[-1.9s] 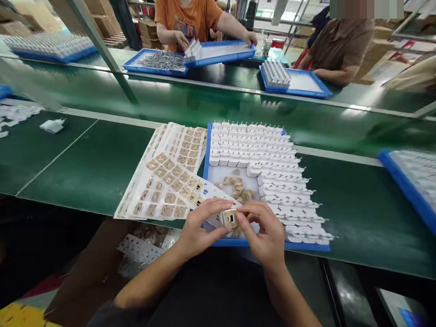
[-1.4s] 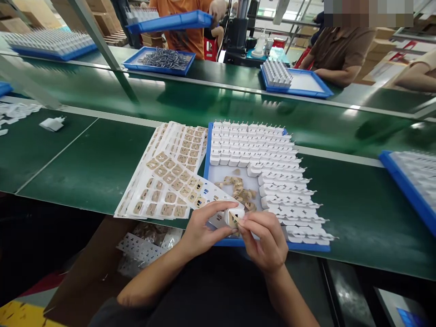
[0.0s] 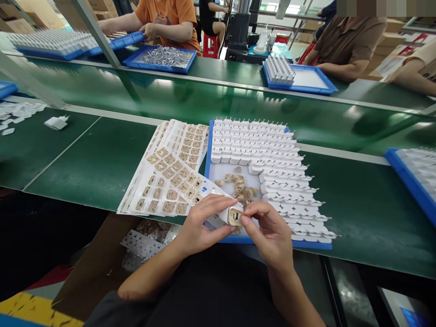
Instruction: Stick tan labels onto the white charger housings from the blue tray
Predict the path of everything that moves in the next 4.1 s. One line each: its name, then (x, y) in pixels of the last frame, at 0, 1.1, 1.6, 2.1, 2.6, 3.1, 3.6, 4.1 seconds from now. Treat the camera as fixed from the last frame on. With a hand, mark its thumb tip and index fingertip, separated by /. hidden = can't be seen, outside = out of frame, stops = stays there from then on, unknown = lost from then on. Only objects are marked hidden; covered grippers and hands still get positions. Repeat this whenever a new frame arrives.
right hand: (245, 216)/(245, 217) (239, 218)/(244, 213) (243, 215)/(245, 216) (248, 214)/(251, 215) (244, 214)/(247, 216) (240, 215)/(245, 215) (237, 217)/(245, 215) (234, 220)/(243, 213)

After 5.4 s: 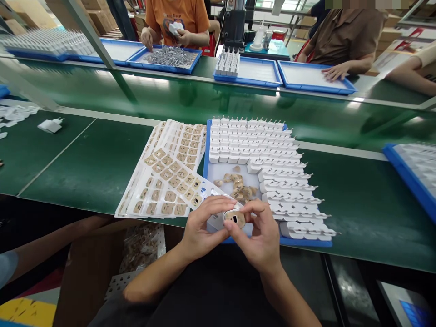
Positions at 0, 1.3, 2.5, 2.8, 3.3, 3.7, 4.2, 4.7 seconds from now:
white charger housing: (233, 217) (229, 217) (225, 212) (223, 210) (195, 190) (116, 141) (125, 140) (121, 143)
tan label: (234, 219) (232, 221) (226, 214) (224, 213) hidden hidden hidden hidden
partly used sheet of tan labels: (189, 184) (189, 184) (189, 184) (189, 184) (189, 184) (189, 184) (190, 194) (197, 189)
left hand: (234, 226)/(235, 208) (233, 220)/(229, 214) (226, 218)/(223, 206) (227, 218)/(224, 204) (194, 198)/(187, 174) (122, 141)/(114, 136) (139, 145)/(130, 132) (203, 193)/(212, 180)
right hand: (228, 220)/(240, 212) (234, 212)/(230, 207) (234, 205)/(231, 201) (234, 214)/(230, 216) (240, 193)/(239, 180) (234, 197)/(231, 189) (229, 199)/(223, 189) (242, 193)/(234, 185)

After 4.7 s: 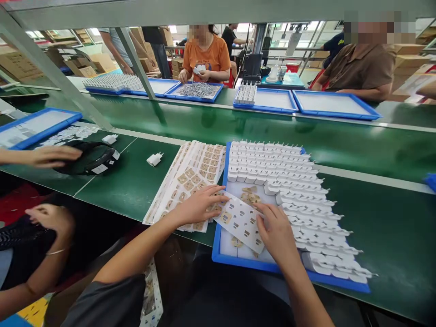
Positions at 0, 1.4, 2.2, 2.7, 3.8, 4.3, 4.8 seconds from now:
white charger housing: (232, 176) (232, 176) (234, 178) (248, 226) (246, 231) (253, 237) (254, 238)
tan label: hidden (239, 229) (244, 239) hidden (254, 270) (264, 258) (262, 256)
left hand: (221, 211)/(230, 199) (225, 220)/(228, 200) (237, 181)/(233, 175) (246, 228)/(243, 203) (251, 243)/(251, 220) (253, 252)/(248, 228) (253, 251)/(253, 226)
right hand: (260, 214)/(252, 206) (248, 227)/(247, 230) (252, 235)/(250, 239) (258, 236)/(261, 230) (261, 258)/(261, 262) (268, 247)/(269, 250) (268, 245)/(269, 247)

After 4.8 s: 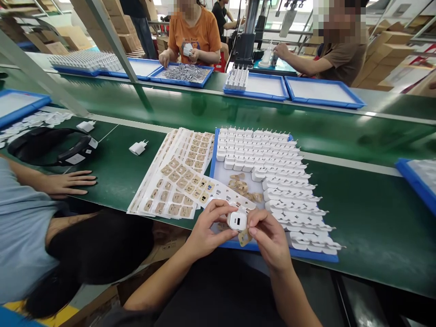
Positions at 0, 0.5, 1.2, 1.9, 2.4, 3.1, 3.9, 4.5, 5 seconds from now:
tan label: (245, 236) (238, 221) (237, 221) (234, 219) (237, 219) (236, 219) stops
left hand: (237, 232)/(237, 209) (239, 231)/(235, 212) (238, 231)/(234, 212) (237, 227)/(233, 211) (238, 227)/(234, 209) (238, 228)/(235, 210) (236, 227)/(234, 210) (231, 225)/(227, 213) unknown
right hand: (250, 226)/(251, 228) (247, 213)/(247, 216) (245, 215)/(245, 216) (241, 214)/(242, 215) (245, 213)/(248, 215) (243, 213)/(246, 214) (240, 213)/(242, 214) (233, 219)/(232, 204) unknown

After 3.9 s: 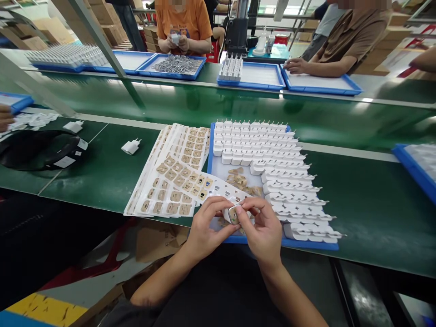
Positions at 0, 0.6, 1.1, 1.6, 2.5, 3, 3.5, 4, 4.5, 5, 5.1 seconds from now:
white charger housing: (231, 214) (232, 214) (235, 216) (238, 217) (237, 215) (232, 212) (194, 181) (139, 147) (136, 150) stops
partly used sheet of tan labels: (199, 184) (199, 184) (199, 184) (199, 184) (199, 184) (199, 184) (199, 184) (204, 189) (204, 189) (207, 192) (210, 193)
right hand: (240, 208)/(242, 209) (233, 215)/(231, 200) unknown

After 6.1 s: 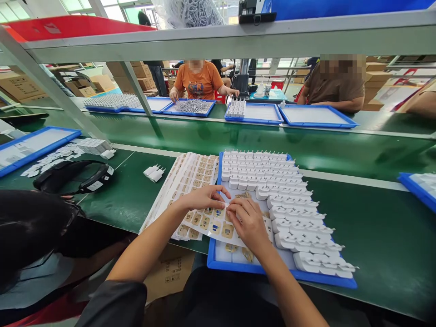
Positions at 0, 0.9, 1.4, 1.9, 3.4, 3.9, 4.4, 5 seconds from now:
white charger housing: (263, 193) (264, 189) (244, 219) (238, 226) (241, 237) (241, 233) stops
tan label: (229, 215) (243, 236) hidden hidden (244, 238) (244, 235) (239, 237) (243, 237)
partly used sheet of tan labels: (219, 222) (216, 210) stops
left hand: (227, 207)/(229, 200) (264, 199)/(268, 191) (247, 230)/(239, 209) (245, 241)/(240, 218) (243, 246)/(244, 228) (241, 243)/(241, 227) (240, 245)/(234, 231) (240, 242)/(239, 233)
right hand: (231, 209)/(227, 211) (253, 233)/(250, 236) unknown

